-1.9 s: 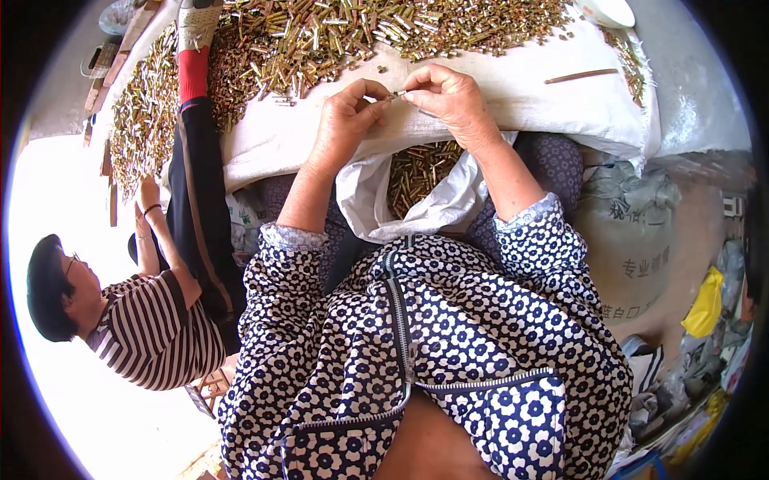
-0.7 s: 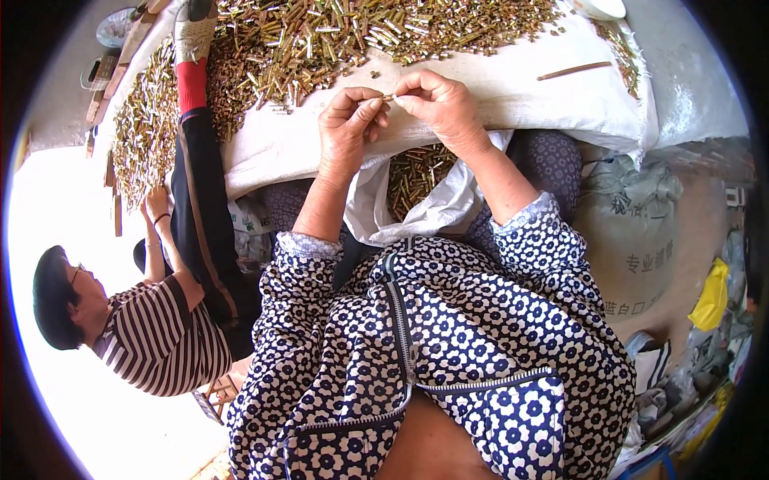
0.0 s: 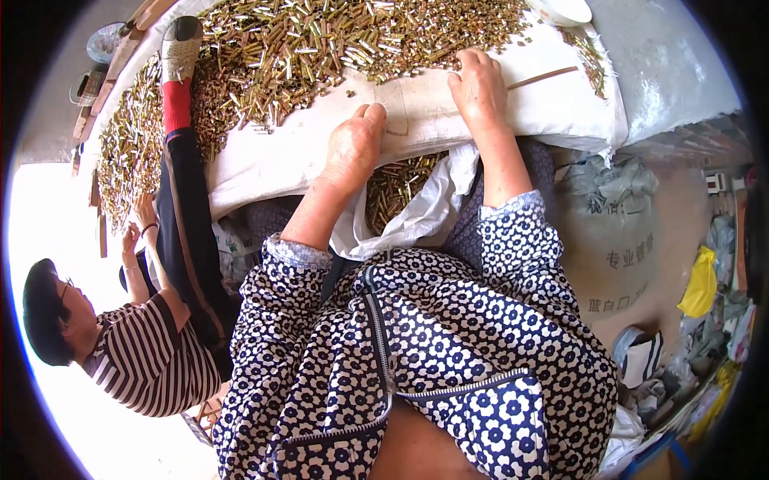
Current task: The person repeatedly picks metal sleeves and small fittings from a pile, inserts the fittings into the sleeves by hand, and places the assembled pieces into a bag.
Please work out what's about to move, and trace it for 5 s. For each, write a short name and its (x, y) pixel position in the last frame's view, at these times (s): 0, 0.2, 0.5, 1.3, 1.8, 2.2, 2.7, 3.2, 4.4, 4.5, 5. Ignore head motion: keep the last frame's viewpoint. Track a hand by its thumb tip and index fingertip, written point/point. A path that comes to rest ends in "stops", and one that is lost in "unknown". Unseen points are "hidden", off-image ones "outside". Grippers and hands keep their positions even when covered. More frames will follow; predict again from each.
left hand: (381, 123)/(377, 120) (370, 117)/(369, 119) (352, 109)/(358, 112) (402, 81)/(402, 72) (347, 114)/(345, 104) (349, 118)/(344, 112) (355, 122)/(351, 117) (341, 111)/(342, 108) (335, 112)/(338, 115) stops
right hand: (449, 73)/(458, 54) (434, 77)/(441, 48) (410, 89)/(406, 54) (439, 83)/(434, 76) (410, 98)/(406, 93) (414, 99)/(409, 94) (406, 104)/(404, 104) (377, 122)/(371, 116) (368, 121)/(365, 117) stops

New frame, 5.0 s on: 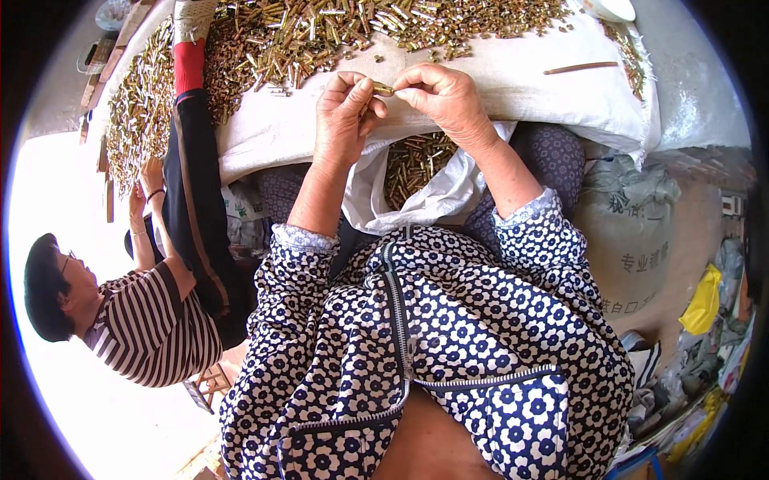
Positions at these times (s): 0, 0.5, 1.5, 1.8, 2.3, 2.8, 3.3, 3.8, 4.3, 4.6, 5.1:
white woven bag: (413, 187) (413, 187) (413, 187) (413, 187) (434, 183) (444, 180) (444, 186) (441, 186) (425, 181) (443, 183) (470, 199)
brass-colored metal sleeve: (381, 89) (382, 88) (395, 102) (410, 104) hidden hidden hidden hidden hidden hidden hidden
left hand: (365, 80)/(364, 83) (368, 80)/(366, 85) (381, 90)/(381, 96) (403, 97)/(401, 98) (410, 136)/(409, 128) (445, 224)/(446, 212) (444, 232)/(448, 224) (449, 203)/(441, 194) (394, 162)/(386, 135) (418, 173)/(409, 145) (477, 207)/(476, 196)
right hand: (402, 94)/(398, 90) (400, 92)/(400, 88) (446, 65)/(446, 59) (457, 57)/(458, 50) (458, 145)/(458, 140) (462, 212)/(471, 207) (485, 225)/(481, 222) (463, 227)/(471, 222) (450, 217)/(453, 210) (466, 228)/(469, 218) (501, 200)/(501, 191)

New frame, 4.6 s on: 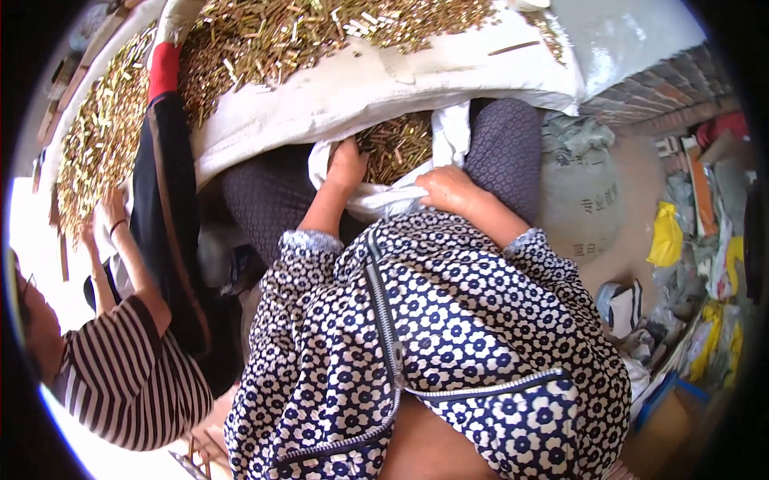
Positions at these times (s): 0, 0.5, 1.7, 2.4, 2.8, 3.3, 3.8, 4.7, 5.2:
white woven bag: (392, 160) (423, 170) (412, 172) stops
brass-colored metal sleeve: hidden hidden hidden hidden hidden hidden hidden (349, 54) (364, 83)
left hand: (365, 154)/(351, 128) (431, 179)/(428, 169) (359, 63)/(356, 48) (372, 84)/(370, 76) (376, 91)/(375, 84) (378, 86)/(376, 80) (404, 94)/(410, 88) (351, 55)/(344, 51) (361, 87)/(359, 81)
right hand: (423, 202)/(424, 192) (455, 167)/(454, 158) (452, 65)/(449, 56) (408, 78)/(405, 72) (400, 85)/(395, 76) (399, 86)/(393, 78) (436, 62)/(431, 50) (431, 63)/(426, 59) (412, 76)/(408, 67)

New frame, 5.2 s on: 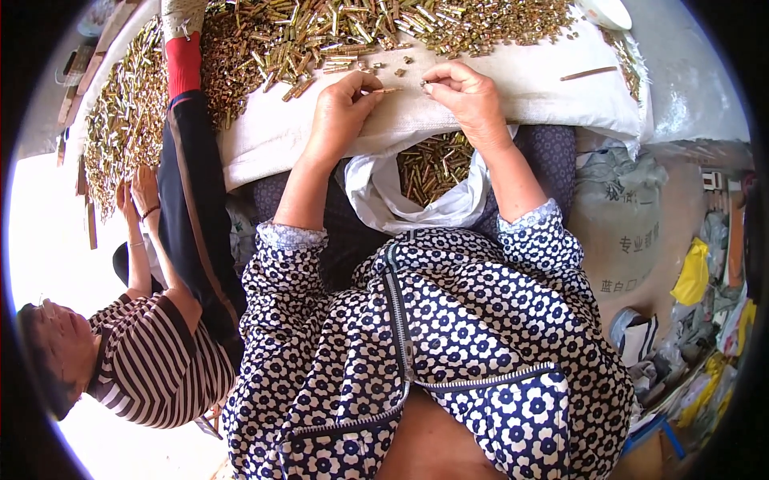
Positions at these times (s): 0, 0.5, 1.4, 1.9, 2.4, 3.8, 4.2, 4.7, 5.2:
brass-colored metal sleeve: (382, 91) (398, 95) hidden hidden hidden hidden hidden hidden hidden
brass-colored metal sleeve: hidden hidden hidden hidden hidden (358, 94) (378, 100) stops
left hand: (379, 95)/(377, 89) (385, 99)/(385, 98) (403, 103)/(403, 102) (408, 99)/(414, 92) (411, 124)/(411, 107) (355, 104)/(353, 97) (373, 106)/(370, 103) (371, 102)/(369, 96) (372, 97)/(373, 93)
right hand: (428, 87)/(425, 78) (418, 96)/(414, 89) (420, 110)/(415, 103) (412, 73)/(398, 63) (417, 74)/(410, 67) (394, 99)/(392, 92) (393, 98)/(391, 89) (398, 95)/(394, 87) (400, 97)/(396, 89)

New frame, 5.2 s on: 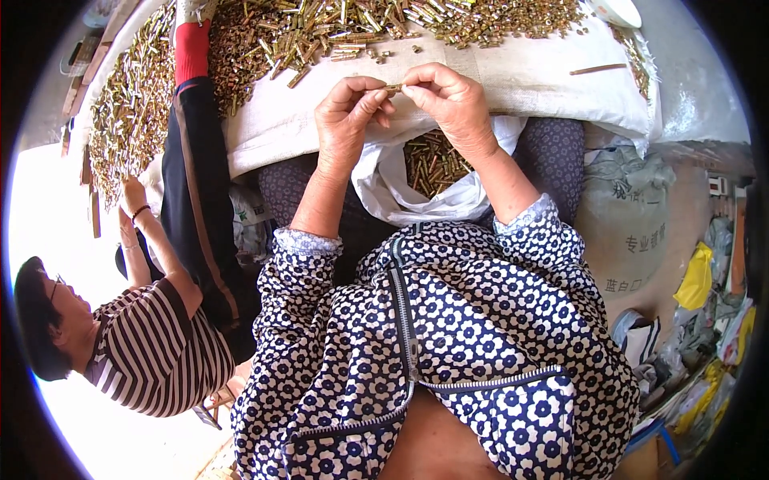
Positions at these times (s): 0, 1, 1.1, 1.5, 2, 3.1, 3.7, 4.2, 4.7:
brass-colored metal sleeve: (392, 89) (387, 76) (388, 74) (376, 76) (386, 80) (380, 95) (384, 91) (358, 85) hidden
left hand: (382, 90)/(383, 87) (384, 71)/(385, 71) (380, 68)/(382, 69) (363, 71)/(367, 70) (373, 76)/(375, 77) (374, 92)/(377, 89) (377, 84)/(379, 83) (354, 78)/(359, 83) (326, 57)/(333, 53)
right hand: (411, 92)/(407, 83) (426, 50)/(425, 48) (433, 51)/(431, 47) (410, 74)/(407, 68) (402, 84)/(399, 76) (412, 95)/(406, 80) (417, 86)/(413, 78) (424, 83)/(420, 75) (438, 81)/(429, 74)

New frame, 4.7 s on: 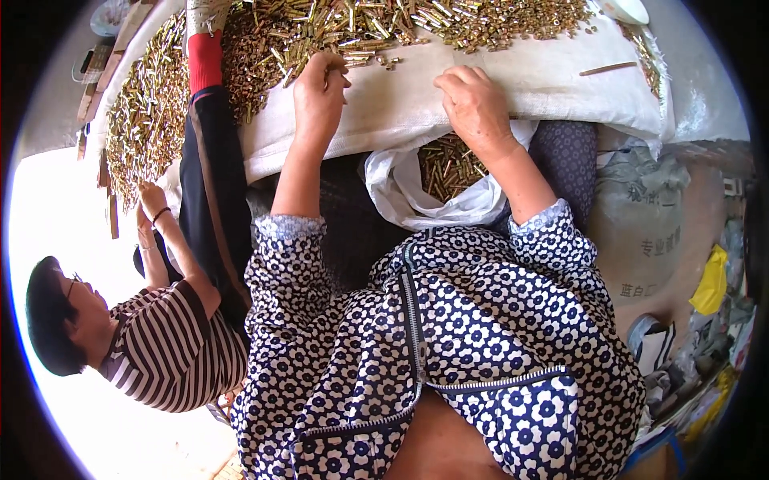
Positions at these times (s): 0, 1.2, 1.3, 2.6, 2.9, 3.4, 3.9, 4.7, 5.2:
left hand: (338, 69)/(344, 66) (394, 101)/(395, 97) (392, 96)/(393, 94) (432, 99)/(435, 94) (460, 133)/(460, 112) (358, 64)/(360, 55) (381, 84)/(387, 77) (399, 89)/(401, 88) (423, 99)/(425, 94)
right hand: (449, 91)/(439, 85) (421, 99)/(416, 93) (420, 100)/(416, 93) (458, 88)/(453, 78) (473, 63)/(468, 48) (476, 58)/(472, 51) (417, 95)/(414, 89) (424, 100)/(422, 95) (462, 58)/(462, 45)

